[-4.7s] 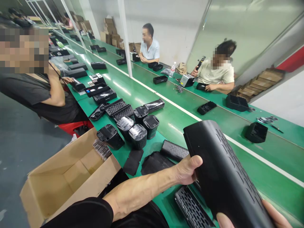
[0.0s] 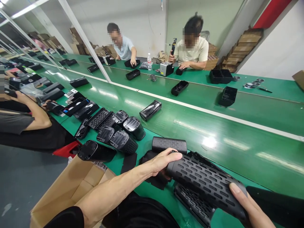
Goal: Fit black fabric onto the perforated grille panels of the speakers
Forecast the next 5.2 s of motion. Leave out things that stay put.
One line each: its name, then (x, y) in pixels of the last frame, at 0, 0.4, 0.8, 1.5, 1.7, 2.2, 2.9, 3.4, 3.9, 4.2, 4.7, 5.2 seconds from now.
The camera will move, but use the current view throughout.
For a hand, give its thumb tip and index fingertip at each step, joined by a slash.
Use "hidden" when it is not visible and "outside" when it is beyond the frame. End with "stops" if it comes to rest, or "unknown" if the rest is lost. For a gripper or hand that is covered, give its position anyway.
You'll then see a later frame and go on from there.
black speaker housing: (207, 184) (219, 154) (225, 155) (239, 155) stops
black perforated grille panel: (194, 204) (194, 204) (194, 204) (194, 204) (194, 204) (194, 204) (194, 204) (200, 202) (190, 199) (180, 196) (176, 193) (180, 193)
black fabric sheet: (154, 171) (154, 171) (154, 171) (154, 171) (154, 171) (157, 170) (197, 203) (197, 204) (190, 200) (183, 197) (180, 194) (182, 194)
left hand: (183, 156)/(180, 154) (187, 143)/(177, 127) (150, 178)/(148, 182) (142, 169)/(143, 167) (142, 168)/(144, 167) (148, 176)/(152, 166) (187, 184)/(189, 180) (186, 179)/(184, 177) (173, 175)/(176, 170) (166, 172)/(170, 166) (163, 174)/(167, 161) (162, 176)/(167, 158)
right hand: (231, 183)/(225, 175) (231, 162)/(231, 152) unknown

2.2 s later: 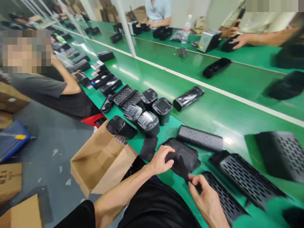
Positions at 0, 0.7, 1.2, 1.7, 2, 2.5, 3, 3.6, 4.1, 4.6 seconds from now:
black perforated grille panel: (226, 198) (226, 198) (233, 206) (237, 206) (227, 201) (226, 197) (240, 203) (235, 199) (229, 196) (228, 194)
black fabric sheet: (181, 158) (218, 201) (222, 204) (223, 201) (216, 196) (216, 193) (222, 196) (220, 194) (217, 192) (215, 191)
left hand: (169, 162)/(174, 153) (212, 181)/(214, 177) (213, 176)/(211, 173) (207, 171)/(210, 166) (201, 166)/(203, 160) (201, 169)/(201, 154) (200, 170)/(204, 152) (203, 170)/(207, 153) (201, 166)/(205, 152) (198, 164)/(204, 151)
right hand: (188, 181)/(193, 186) (237, 211)/(243, 220) (251, 214)/(246, 216) (253, 210)/(245, 208) (246, 204)/(244, 205) (242, 211)/(247, 202) (253, 222)/(253, 197) (246, 216)/(247, 204) (241, 212)/(242, 202) (243, 206)/(239, 204)

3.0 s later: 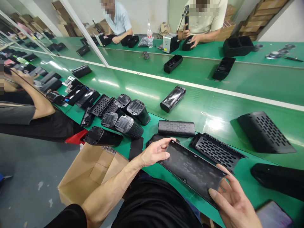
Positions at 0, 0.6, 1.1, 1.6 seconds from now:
right hand: (213, 184)/(217, 165) (211, 182)/(220, 174) (209, 181)/(217, 173) (210, 175)/(213, 176)

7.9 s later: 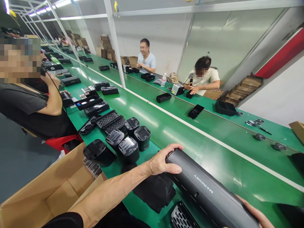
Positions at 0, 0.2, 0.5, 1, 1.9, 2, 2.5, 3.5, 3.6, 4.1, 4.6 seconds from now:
black speaker housing: (209, 193) (210, 190) (210, 194) (213, 193) (232, 189) (233, 189) (243, 187) stops
black perforated grille panel: (197, 208) (203, 197) (209, 191) (214, 185) (234, 185) (235, 185) (246, 185) stops
black perforated grille panel: (183, 218) (183, 218) (183, 218) (183, 218) (183, 218) (183, 218) (183, 218) (183, 218) (183, 218) (183, 218) outside
black fabric sheet: (154, 190) (154, 190) (154, 190) (154, 190) (154, 190) (154, 190) (154, 190) (168, 217) (177, 225) outside outside
left hand: (184, 175)/(184, 151) (184, 168)/(184, 150) (184, 162)/(182, 156) (194, 179)/(183, 153) (145, 177)/(141, 182) (138, 177)/(134, 183) (148, 186)/(149, 185) (145, 185)/(151, 181) (145, 184)/(151, 182) (178, 208)/(177, 200) (183, 208)/(180, 207)

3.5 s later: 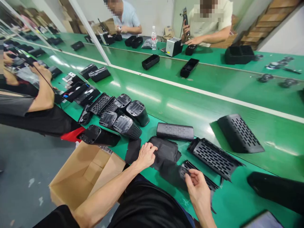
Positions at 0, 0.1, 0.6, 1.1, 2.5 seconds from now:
black perforated grille panel: (199, 181) (199, 181) (199, 181) (205, 184) (196, 179)
black fabric sheet: (175, 174) (184, 178) (197, 185) (202, 184) (195, 180)
left hand: (151, 154)/(157, 150) (151, 153)/(157, 150) (184, 166)/(183, 160) (189, 165)/(185, 165) (180, 158)/(176, 156)
right hand: (187, 172)/(189, 173) (193, 174)/(195, 174) (214, 189)/(218, 194) unknown

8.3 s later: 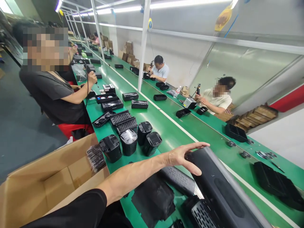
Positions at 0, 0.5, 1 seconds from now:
black speaker housing: (223, 190) (217, 204) (212, 215)
left hand: (202, 177)/(210, 146) (187, 179)/(192, 159) (185, 200)/(186, 166)

